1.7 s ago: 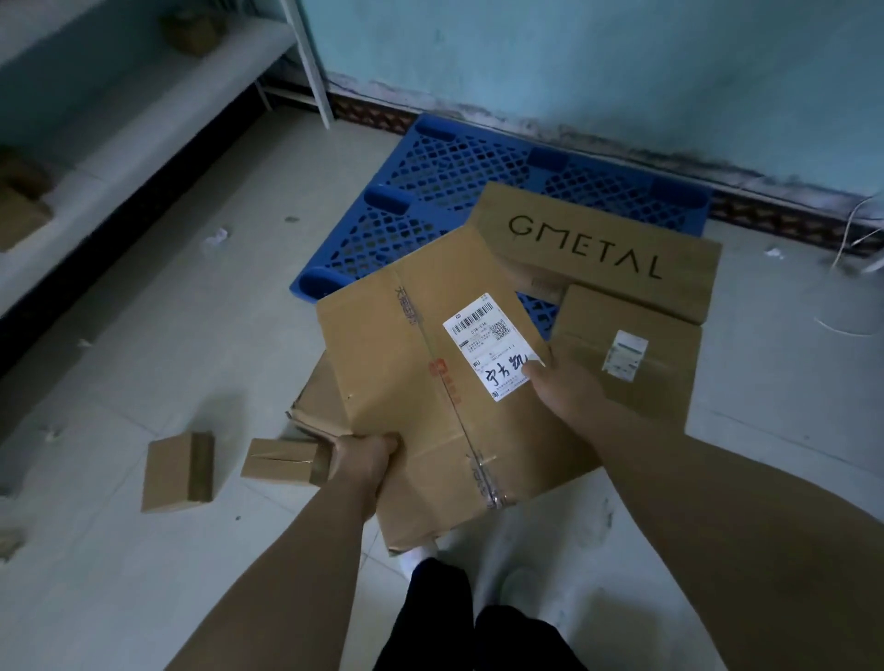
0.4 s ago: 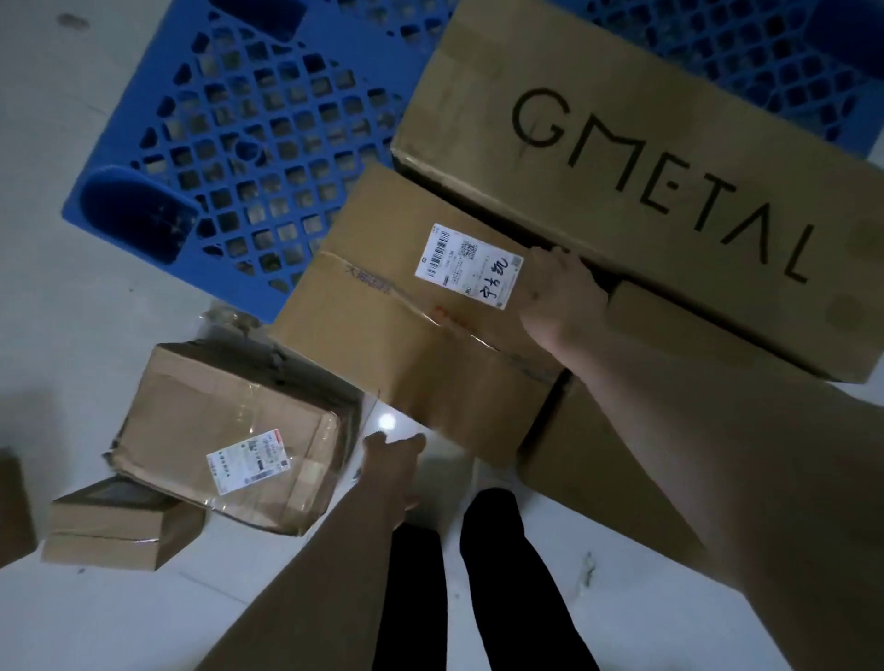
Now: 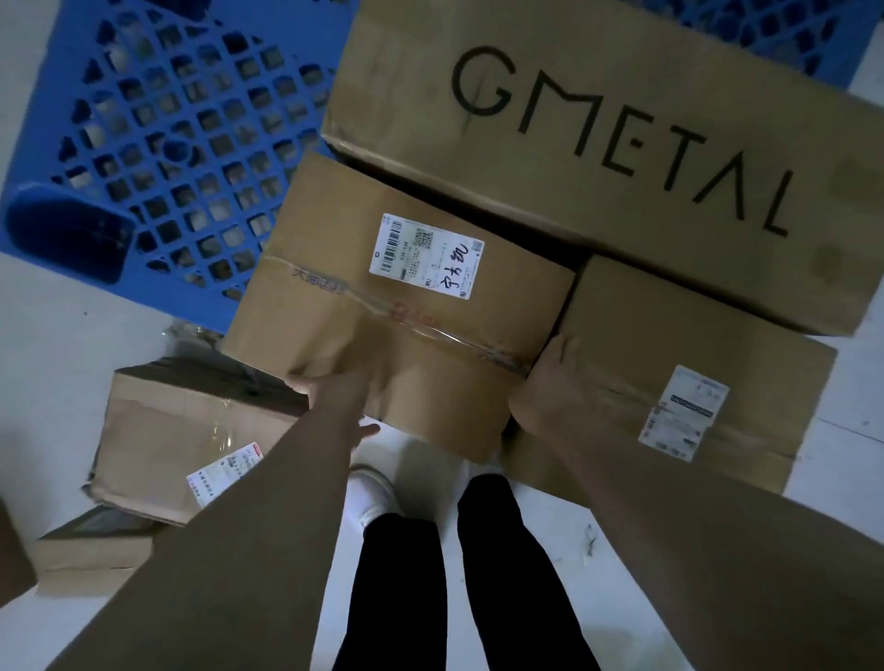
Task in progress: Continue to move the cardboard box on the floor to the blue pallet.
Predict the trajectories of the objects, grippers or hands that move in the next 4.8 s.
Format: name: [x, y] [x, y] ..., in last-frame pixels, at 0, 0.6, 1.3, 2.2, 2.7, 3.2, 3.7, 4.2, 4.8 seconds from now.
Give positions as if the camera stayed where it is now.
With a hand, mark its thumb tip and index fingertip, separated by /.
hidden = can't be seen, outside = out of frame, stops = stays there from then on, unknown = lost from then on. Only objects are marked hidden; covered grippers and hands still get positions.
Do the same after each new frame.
taped cardboard box with handwritten label: [401, 307] [416, 301] stops
right hand: [528, 383]/[569, 338] [533, 395]/[532, 383] outside unknown

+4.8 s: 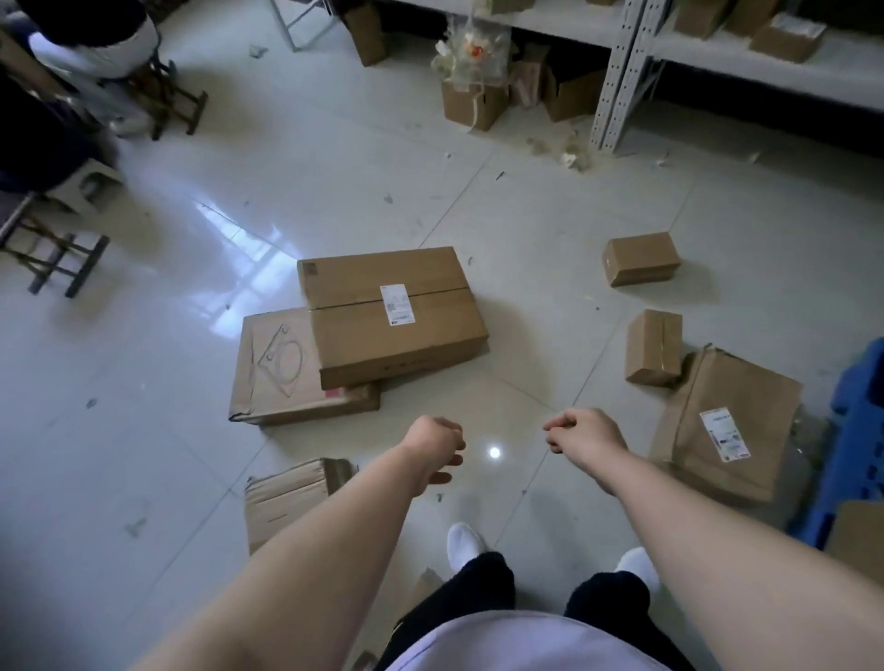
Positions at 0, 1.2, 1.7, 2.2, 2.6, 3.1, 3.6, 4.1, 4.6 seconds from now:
large smooth cardboard box with center seam: [395, 311] [395, 311] [396, 306] [400, 314] [399, 306] [402, 296] [431, 282] [532, 328] [833, 534]
left hand: [453, 431]/[462, 431] [335, 265]/[337, 267] [329, 263]/[332, 251] [332, 269]/[323, 264] [345, 266]/[331, 274] [363, 238]/[353, 241] [389, 213]/[374, 214] [492, 221]/[480, 217] [869, 377]/[841, 366]
right hand: [555, 435]/[544, 434] [407, 312]/[401, 309] [368, 333]/[367, 362] [376, 339]/[370, 364] [404, 332]/[410, 349] [446, 301]/[451, 314] [478, 303]/[485, 316] [571, 399]/[579, 413] outside

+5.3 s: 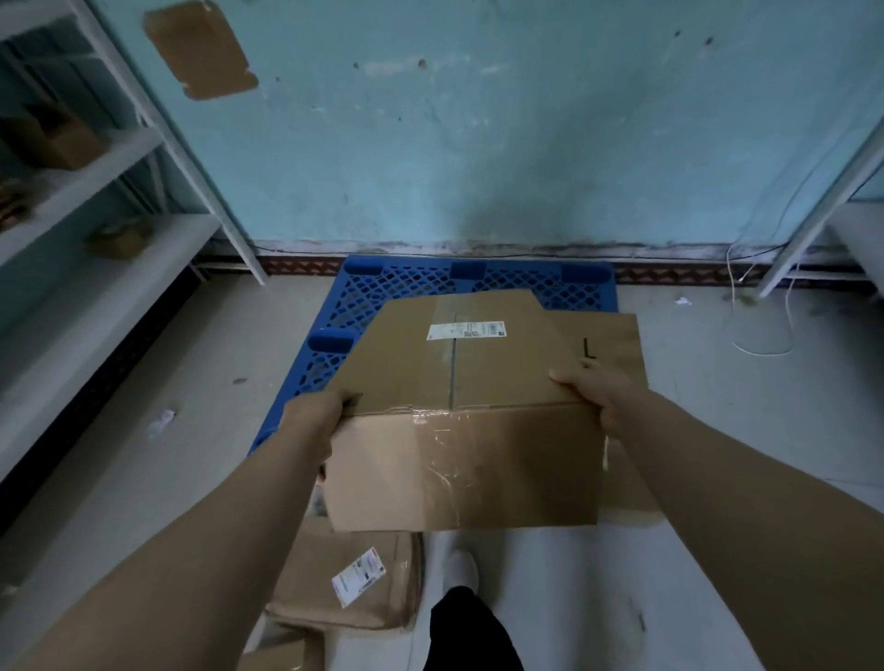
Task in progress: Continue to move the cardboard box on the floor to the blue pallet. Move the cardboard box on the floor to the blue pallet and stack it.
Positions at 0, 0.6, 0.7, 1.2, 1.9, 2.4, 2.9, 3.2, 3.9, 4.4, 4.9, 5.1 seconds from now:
large smooth cardboard box with center seam: [459, 394] [444, 347] [437, 354] [443, 363] [449, 348] [459, 374] stops
left hand: [358, 389]/[340, 406] [399, 396]/[389, 399] [400, 411]/[389, 408] [374, 416]/[347, 406] [405, 404]/[396, 408] [478, 440]/[482, 441] [560, 569]/[576, 579] [623, 666]/outside outside unknown
right hand: [543, 370]/[566, 362] [488, 405]/[501, 406] [480, 416]/[497, 407] [475, 444]/[489, 441] [493, 414]/[493, 408] [573, 485]/[576, 479] outside outside outside unknown

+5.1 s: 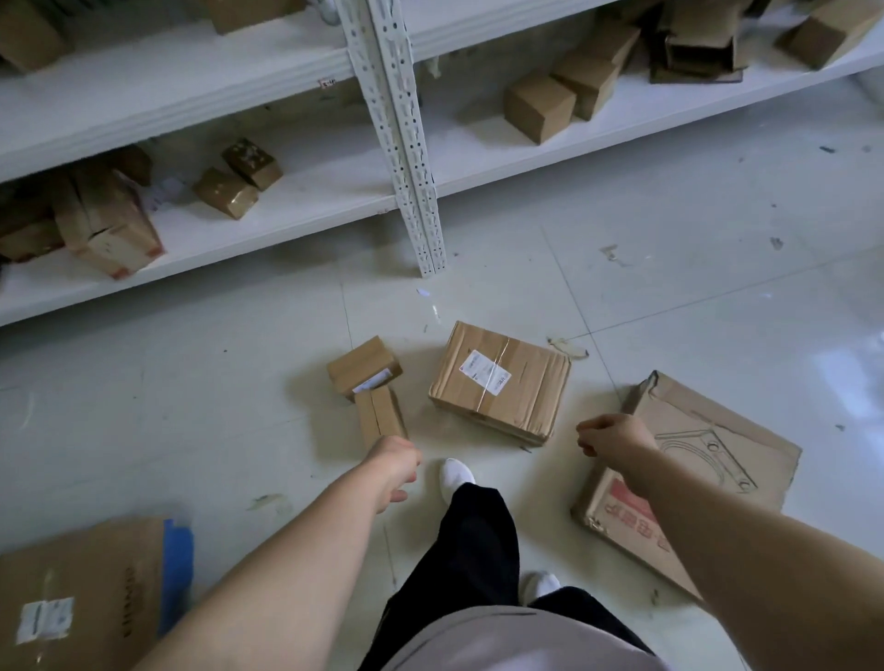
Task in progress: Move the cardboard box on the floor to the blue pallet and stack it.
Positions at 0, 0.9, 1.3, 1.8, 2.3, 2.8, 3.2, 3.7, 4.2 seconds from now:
creased cardboard box with white label: [500, 382] [495, 379] [490, 386] [461, 377] [393, 355] [278, 401] [124, 516] outside outside
left hand: [413, 457]/[421, 454] [472, 408]/[471, 412] [470, 395]/[466, 403] [426, 363]/[415, 375] [346, 359]/[331, 371] [210, 429]/[191, 458] outside outside outside
right hand: [582, 434]/[573, 432] [530, 362]/[534, 344] [518, 366]/[532, 355] [486, 357]/[501, 348] [416, 322]/[430, 303] [291, 350]/[298, 321] [100, 462]/[119, 418] outside outside

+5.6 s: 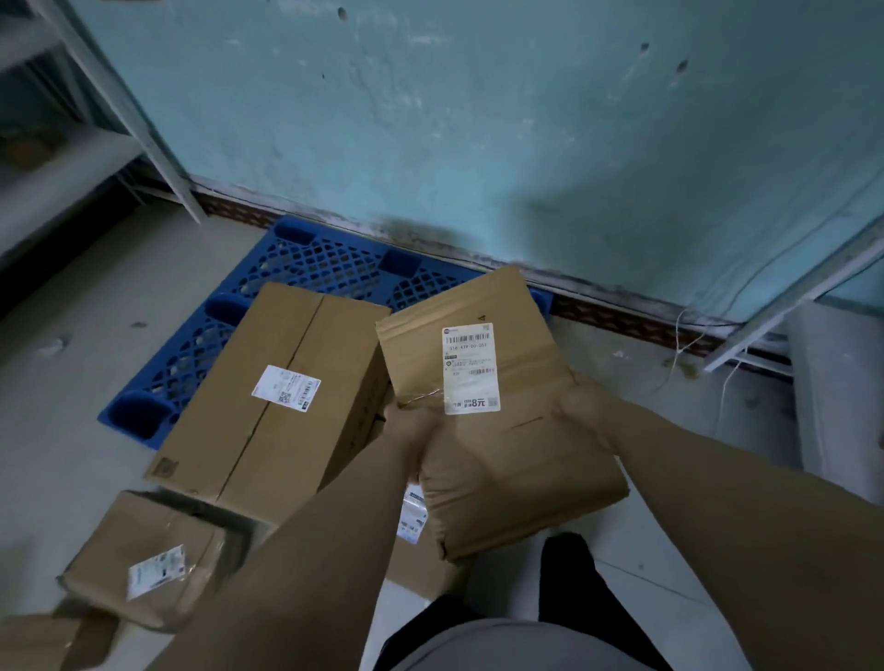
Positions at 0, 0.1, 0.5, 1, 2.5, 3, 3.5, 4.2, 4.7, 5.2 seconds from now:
creased cardboard box with white label: [495, 412] [480, 400] [463, 384] [452, 353] [440, 374] stops
left hand: [442, 407]/[402, 402] [432, 409]/[393, 410] [435, 415]/[419, 429] [453, 388]/[437, 398] unknown
right hand: [560, 399]/[560, 384] [540, 382]/[538, 372] [493, 353]/[484, 344] [480, 329]/[467, 314] [439, 421]/[432, 421] [447, 501]/[435, 508] outside outside outside outside

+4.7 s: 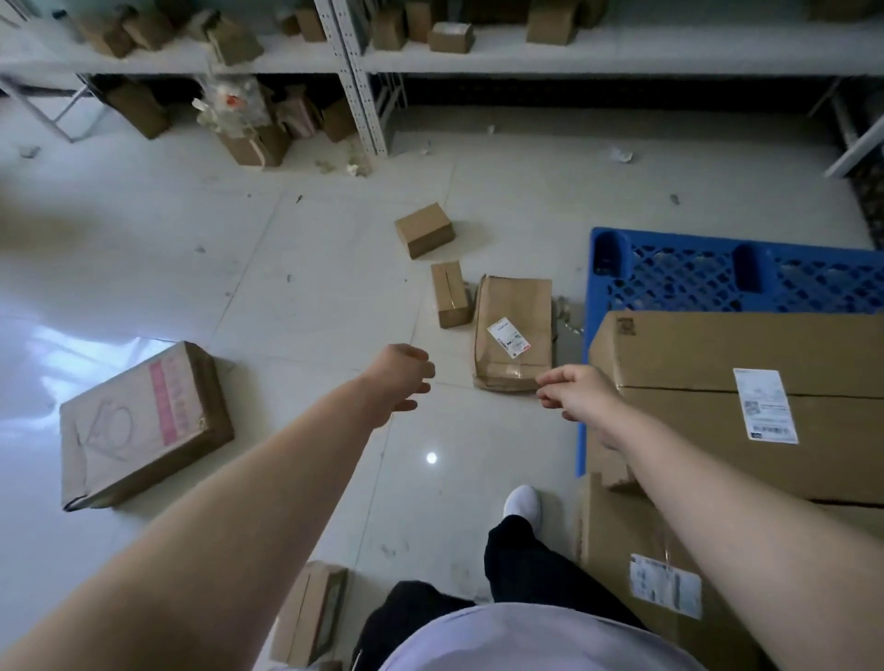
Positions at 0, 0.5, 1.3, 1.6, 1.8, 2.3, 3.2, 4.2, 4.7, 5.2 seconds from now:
worn cardboard box with slanted red-marked label: [512, 332] [512, 332] [512, 324] [509, 330] [510, 330] [507, 326] [488, 254] [564, 487] outside outside
left hand: [434, 367]/[430, 356] [445, 283]/[445, 282] [477, 336]/[471, 338] [491, 341]/[478, 344] [495, 339]/[480, 342] [493, 325]/[479, 332] [475, 235]/[452, 250] [524, 499]/[504, 495] outside outside
right hand: [545, 389]/[537, 381] [545, 292]/[539, 288] [539, 337]/[547, 341] [535, 342]/[555, 350] [534, 346]/[543, 353] [533, 339]/[548, 348] [531, 254]/[551, 263] [599, 585]/[635, 599] outside outside

